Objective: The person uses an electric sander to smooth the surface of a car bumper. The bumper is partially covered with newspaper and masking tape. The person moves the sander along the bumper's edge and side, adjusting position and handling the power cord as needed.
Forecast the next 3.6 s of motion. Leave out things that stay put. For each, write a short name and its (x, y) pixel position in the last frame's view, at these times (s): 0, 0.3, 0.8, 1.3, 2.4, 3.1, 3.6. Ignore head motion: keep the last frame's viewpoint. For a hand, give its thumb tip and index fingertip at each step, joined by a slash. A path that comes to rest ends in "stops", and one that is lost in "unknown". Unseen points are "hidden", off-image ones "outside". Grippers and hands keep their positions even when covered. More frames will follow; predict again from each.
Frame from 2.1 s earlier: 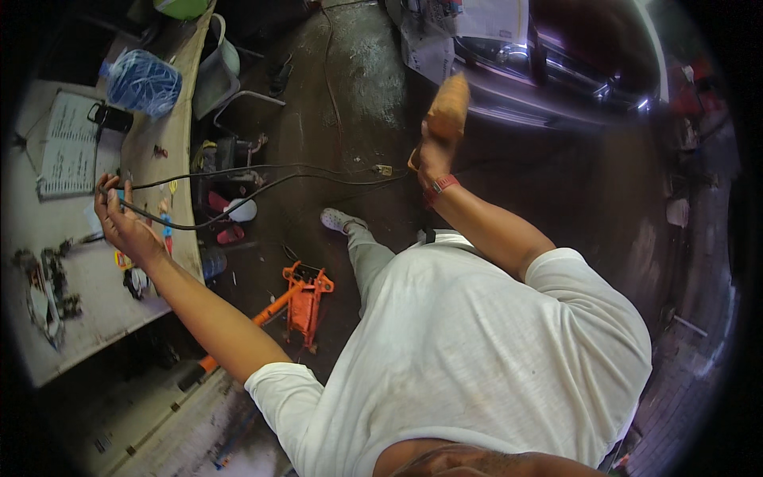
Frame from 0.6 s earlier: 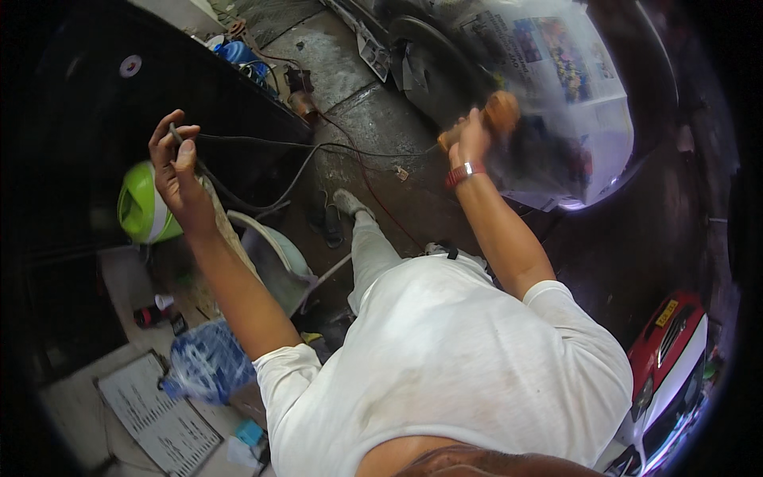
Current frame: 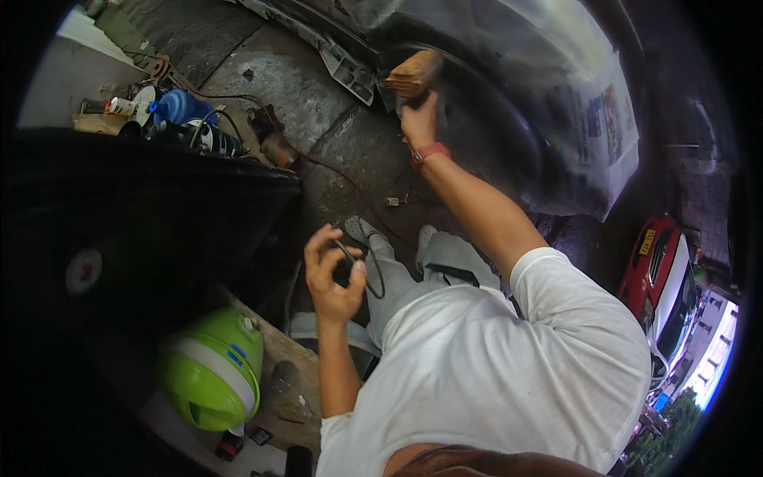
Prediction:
orange power tool: (414, 73) (352, 72) (356, 84) (407, 116) (343, 81) (474, 96) (550, 210)
black power cord: (372, 284) (366, 249) (375, 243) (368, 244) (376, 241) (369, 265) (389, 276)
left hand: (361, 262)/(356, 254) (353, 262)/(346, 262) (357, 260)/(351, 261) (349, 257)/(342, 256) (356, 258)/(350, 257) (340, 269)/(333, 268) (354, 266)/(349, 263)
right hand: (404, 102)/(423, 89) (357, 96)/(368, 75) (362, 98)/(371, 87) (392, 135)/(413, 123) (353, 96)/(359, 82) (446, 109)/(460, 107) (538, 206)/(535, 211)

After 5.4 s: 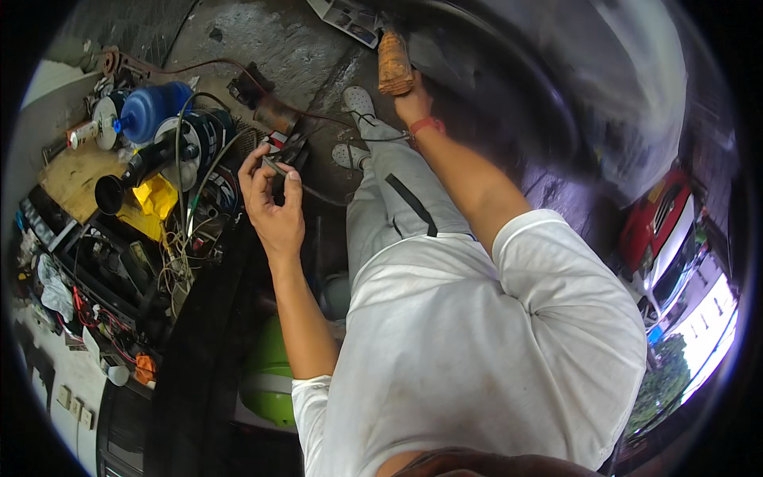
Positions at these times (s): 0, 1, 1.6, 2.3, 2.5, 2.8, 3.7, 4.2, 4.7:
orange power tool: (395, 63) (380, 30) (364, 19) outside outside outside hidden hidden hidden
black power cord: (328, 197) (257, 91) (222, 13) (190, 28) (181, 21) (134, 33) hidden hidden hidden
left hand: (291, 171)/(287, 172) (181, 75)/(182, 80) (176, 2)/(179, 11) (159, 15)/(163, 15) (149, 22)/(158, 24) (114, 45)/(122, 46) (68, 74)/(73, 76) (65, 71)/(69, 74) unknown
right hand: (395, 91)/(409, 74) (396, 53)/(398, 26) (368, 38)/(384, 21) outside outside outside unknown

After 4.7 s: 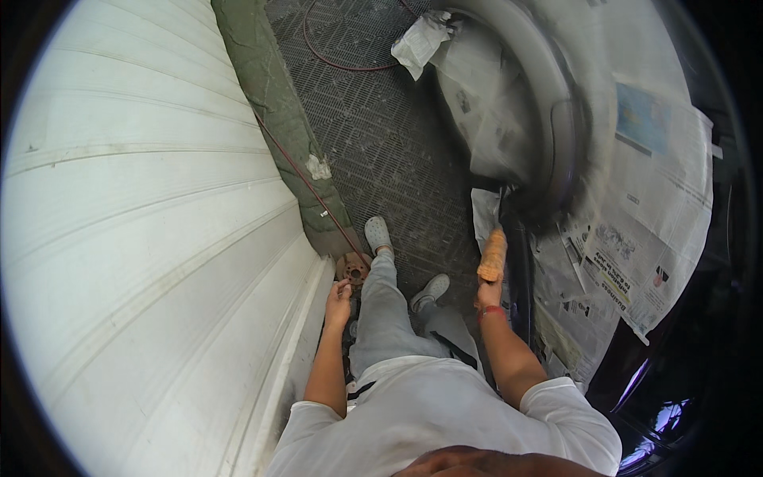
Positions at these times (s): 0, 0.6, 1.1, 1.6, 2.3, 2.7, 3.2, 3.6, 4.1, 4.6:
orange power tool: (492, 256) (488, 249) (506, 279) (455, 235) (477, 234) (493, 154) (455, 45) (406, 20) outside (438, 26)
black power cord: hidden hidden hidden hidden (430, 297) (452, 297) (479, 291) (482, 212) (488, 176) (486, 218)
left hand: (348, 289)/(346, 284) (344, 300)/(344, 298) (359, 286)/(358, 285) (446, 278)/(432, 258) (466, 253)/(465, 257) (488, 181)/(478, 184) (466, 77)/(458, 77) (426, 26)/(429, 33) (428, 3)/(427, 9) (446, 52)/(436, 50)
right hand: (481, 275)/(493, 265) (474, 266)/(486, 262) (486, 283)/(500, 281) (439, 261)/(453, 253) (460, 303)/(443, 299) (468, 325)/(460, 324) (487, 309)/(479, 313) (494, 251)/(486, 257) (499, 224)/(491, 228) (493, 251)/(487, 255)

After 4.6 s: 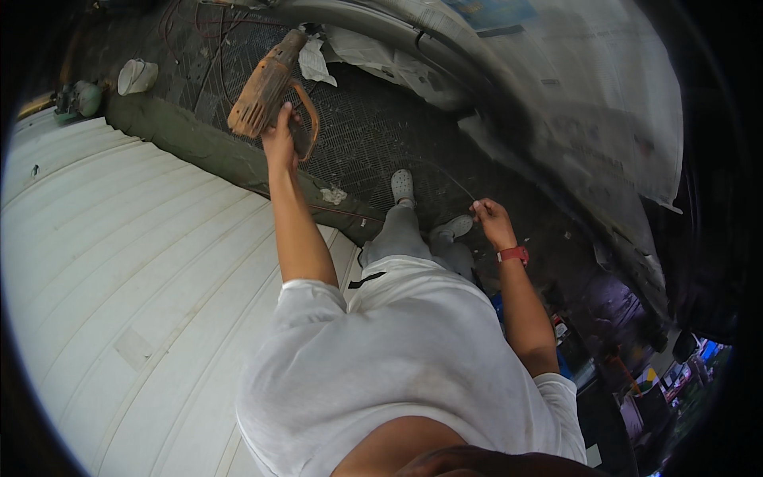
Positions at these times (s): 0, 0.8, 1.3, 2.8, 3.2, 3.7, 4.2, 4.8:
orange power tool: (263, 91) (391, 118) (387, 127) (413, 134) (472, 179) (455, 168) (486, 187) (502, 204)
black power cord: (451, 178) (471, 213) (477, 220) (461, 217) (485, 248) (492, 275) (510, 281) (482, 249)
left hand: (287, 102)/(283, 104) (398, 148)/(383, 123) (400, 152)/(380, 135) (408, 163)/(391, 136) (455, 191)/(453, 170) (453, 191)/(441, 179) (478, 205)/(468, 192) (503, 240)/(490, 214)
right hand: (475, 204)/(473, 210) (481, 231)/(478, 237) (491, 243)/(489, 249) (469, 233)/(470, 237) (491, 262)/(489, 268) (503, 276)/(503, 281) (517, 287)/(518, 290) (483, 231)/(489, 218)

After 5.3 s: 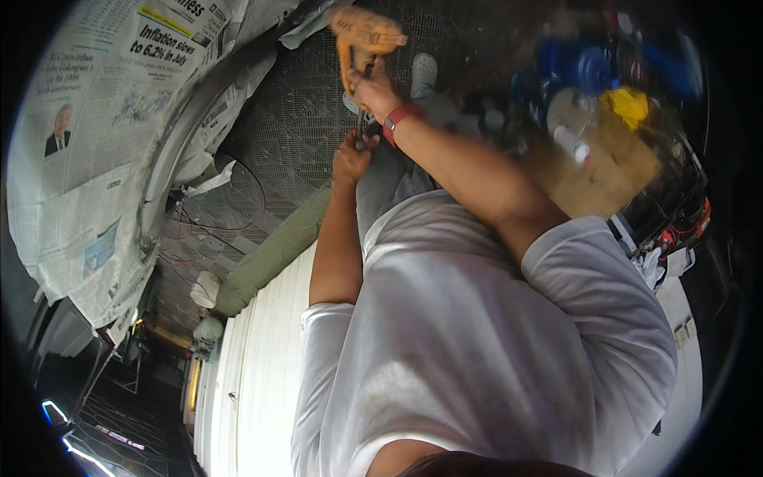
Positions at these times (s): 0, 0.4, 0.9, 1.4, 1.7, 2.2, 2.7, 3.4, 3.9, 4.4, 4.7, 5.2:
orange power tool: (364, 31) (369, 4) outside (344, 50) (315, 71) (316, 73) (305, 84) (317, 72) (296, 81) (287, 100) (311, 80) (378, 3)
black power cord: (361, 126) (346, 131) (386, 73) (325, 124) (307, 135) (317, 142) (322, 153) (317, 145) (343, 127) (333, 135) (302, 149) (348, 105)
left hand: (378, 138)/(362, 138) (344, 170)/(331, 167) (366, 105)/(354, 105) (311, 147)/(310, 149) (297, 158)/(302, 155) (318, 156)/(320, 157) (319, 163)/(323, 162) (322, 163)/(323, 165) (316, 176)/(317, 169) (306, 184)/(308, 178) (318, 170)/(321, 169) (333, 132)/(329, 131)
right hand: (348, 74)/(368, 56) (363, 33)/(372, 29) outside (362, 69)/(363, 57) (338, 87)/(337, 71) (341, 86)/(338, 75) (333, 96)/(327, 84) (328, 88)/(329, 79) (319, 106)/(313, 101) (306, 118)/(303, 113) (319, 103)/(320, 94) (390, 22)/(391, 14)

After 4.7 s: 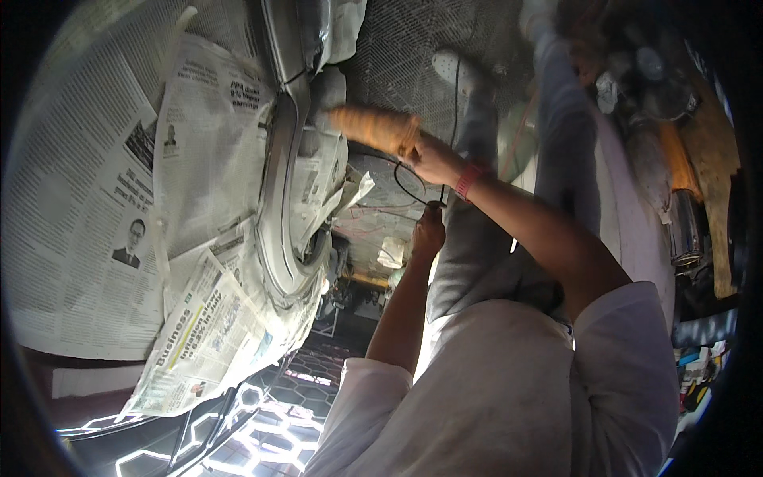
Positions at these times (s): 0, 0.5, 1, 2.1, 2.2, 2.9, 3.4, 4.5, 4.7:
orange power tool: (374, 128) outside hidden hidden hidden hidden hidden (393, 33) (382, 76)
black power cord: (412, 191) (444, 122) (440, 81) hidden hidden hidden outside outside outside
left hand: (437, 212)/(441, 206) (435, 178)/(431, 172) (412, 128)/(405, 129) unknown
right hand: (399, 156)/(398, 137) outside unknown

